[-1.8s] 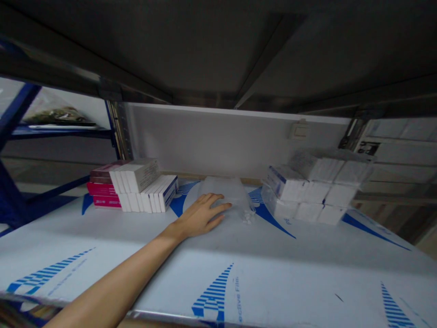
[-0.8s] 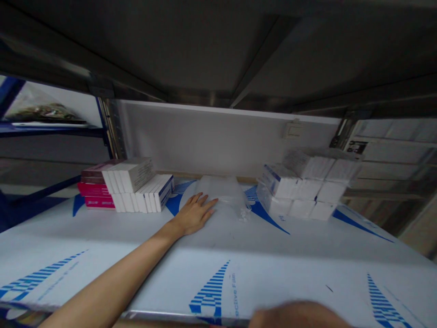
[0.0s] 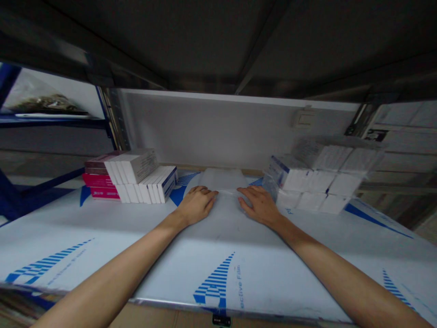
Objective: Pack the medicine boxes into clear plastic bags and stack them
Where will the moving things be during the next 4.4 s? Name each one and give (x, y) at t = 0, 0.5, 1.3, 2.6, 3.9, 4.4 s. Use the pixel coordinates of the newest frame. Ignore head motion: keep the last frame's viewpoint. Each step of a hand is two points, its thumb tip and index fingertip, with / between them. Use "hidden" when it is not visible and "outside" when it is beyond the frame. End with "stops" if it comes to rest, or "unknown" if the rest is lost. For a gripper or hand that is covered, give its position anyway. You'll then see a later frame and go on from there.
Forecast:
left hand: (214, 199)/(218, 194) (218, 198)/(220, 191) (210, 196)/(215, 190) (209, 193)/(219, 187) (208, 192)/(210, 193) (212, 192)/(213, 190)
right hand: (240, 198)/(236, 191) (245, 189)/(239, 182) (250, 192)/(246, 189) (243, 192)/(243, 195) (245, 196)/(242, 197) (245, 195)/(239, 194)

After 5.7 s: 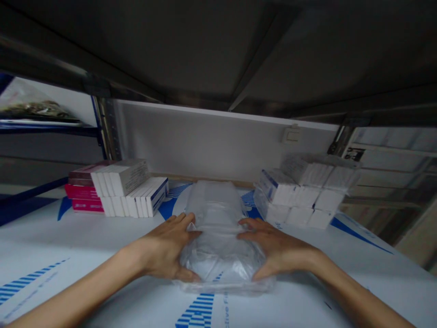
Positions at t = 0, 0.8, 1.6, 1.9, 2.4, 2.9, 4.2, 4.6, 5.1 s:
bunch of white and blue medicine boxes: (119, 179) (114, 177) (211, 219) (230, 230) (233, 229) (231, 243) (227, 254) stops
clear plastic bag: (222, 261) (224, 267) (224, 267) (224, 267) (224, 267) (224, 267) (226, 245) (225, 243) (225, 248)
left hand: (195, 281)/(203, 234) (120, 175)/(105, 161) (163, 231)/(177, 212) (175, 239)/(207, 251) (197, 202)/(198, 179) (202, 266)/(214, 209) (234, 206)/(224, 235) (236, 197)/(230, 215) (227, 216)/(233, 220)
right hand: (256, 285)/(237, 239) (157, 200)/(153, 199) (238, 230)/(228, 191) (264, 231)/(252, 217) (283, 248)/(246, 215) (258, 278)/(241, 226) (225, 200)/(211, 189) (231, 206)/(232, 213) (225, 217)/(218, 199)

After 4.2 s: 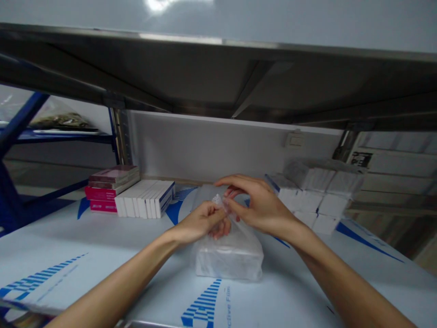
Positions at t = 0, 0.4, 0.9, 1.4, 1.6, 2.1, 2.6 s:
bunch of white and blue medicine boxes: (229, 252) (229, 252) (229, 252) (229, 252) (229, 252) (228, 251) (296, 169)
clear plastic bag: (228, 244) (228, 242) (228, 247) (232, 251) (232, 252) (226, 253) (295, 167)
left hand: (236, 208)/(226, 235) (237, 200)/(233, 216) (229, 217)/(235, 221) (219, 250)/(215, 257) (210, 264)/(205, 271) (197, 196)/(203, 210) (264, 201)/(267, 192)
right hand: (227, 202)/(215, 192) (233, 208)/(235, 215) (227, 218)/(222, 202) (243, 211)/(243, 216) (249, 221)/(247, 226) (237, 273)/(220, 226) (284, 155)/(295, 146)

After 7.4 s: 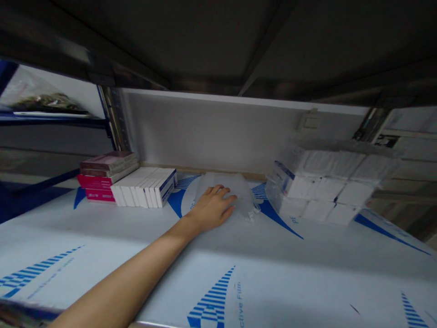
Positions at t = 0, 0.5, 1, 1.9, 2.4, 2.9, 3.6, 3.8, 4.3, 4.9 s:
clear plastic bag: (227, 193) (227, 193) (228, 193) (230, 195) (231, 193) (231, 193) (231, 196) (231, 197) (232, 205) (236, 237)
left hand: (233, 207)/(237, 199) (217, 198)/(222, 190) (215, 202)/(216, 201) (205, 193)/(217, 190) (220, 197)/(217, 197) (217, 197)/(217, 193) (215, 195)/(215, 195) (200, 193)/(216, 177) (211, 207)/(217, 184) (212, 249)/(221, 221)

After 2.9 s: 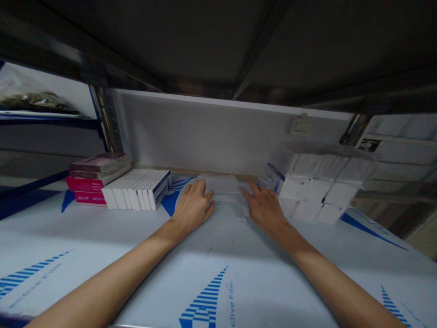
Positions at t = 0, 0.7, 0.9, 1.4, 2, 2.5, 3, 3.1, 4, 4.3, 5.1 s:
bunch of white and blue medicine boxes: (150, 190) (150, 190) (150, 190) (150, 190) (150, 190) (150, 190) (150, 185) (155, 185) (243, 187) (244, 190) (235, 217)
clear plastic bag: (224, 195) (225, 198) (224, 199) (226, 207) (228, 238) (228, 244) stops
left hand: (211, 199)/(211, 195) (208, 197)/(209, 197) (193, 195)/(210, 179) (205, 209)/(210, 186) (205, 251)/(214, 222) (176, 184)/(174, 187) (160, 197)/(158, 181) (160, 199)/(163, 183) (207, 198)/(225, 181) (208, 203)/(214, 169) (206, 213)/(216, 173)
right hand: (251, 199)/(240, 192) (243, 202)/(239, 199) (255, 205)/(240, 191) (247, 215)/(243, 200) (255, 258)/(241, 224) (216, 193)/(219, 196) (179, 189)/(179, 189) (182, 189)/(180, 188) (263, 191)/(261, 176) (262, 198)/(266, 171) (261, 249)/(250, 206)

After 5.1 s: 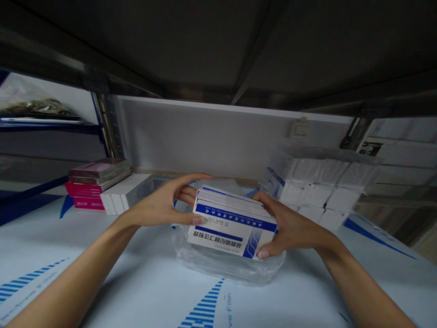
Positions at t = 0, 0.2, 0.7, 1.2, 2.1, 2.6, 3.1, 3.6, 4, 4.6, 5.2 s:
bunch of white and blue medicine boxes: (232, 224) (232, 232) (227, 243) (227, 243) (228, 242) (225, 243) (230, 246) stops
clear plastic bag: (227, 263) (227, 263) (222, 258) (225, 257) (224, 259) (217, 264) (230, 233) (231, 241) (227, 237) (229, 243) (237, 243)
left hand: (203, 221)/(213, 179) (203, 235)/(219, 193) (187, 244)/(195, 215) (178, 255)/(189, 240) (167, 261)/(184, 248) (164, 290)/(184, 284) (174, 216)/(178, 211) (245, 211)/(246, 204) (241, 191)/(239, 202) (231, 208)/(243, 211) (231, 254)/(235, 256)
right hand: (260, 258)/(249, 213) (260, 267)/(247, 223) (263, 260)/(251, 230) (279, 248)/(274, 250) (276, 250)/(264, 242) (245, 251)/(257, 232) (281, 190)/(283, 183) (237, 189)/(232, 183) (241, 199)/(242, 199) (240, 204)/(234, 185) (244, 205)/(245, 205)

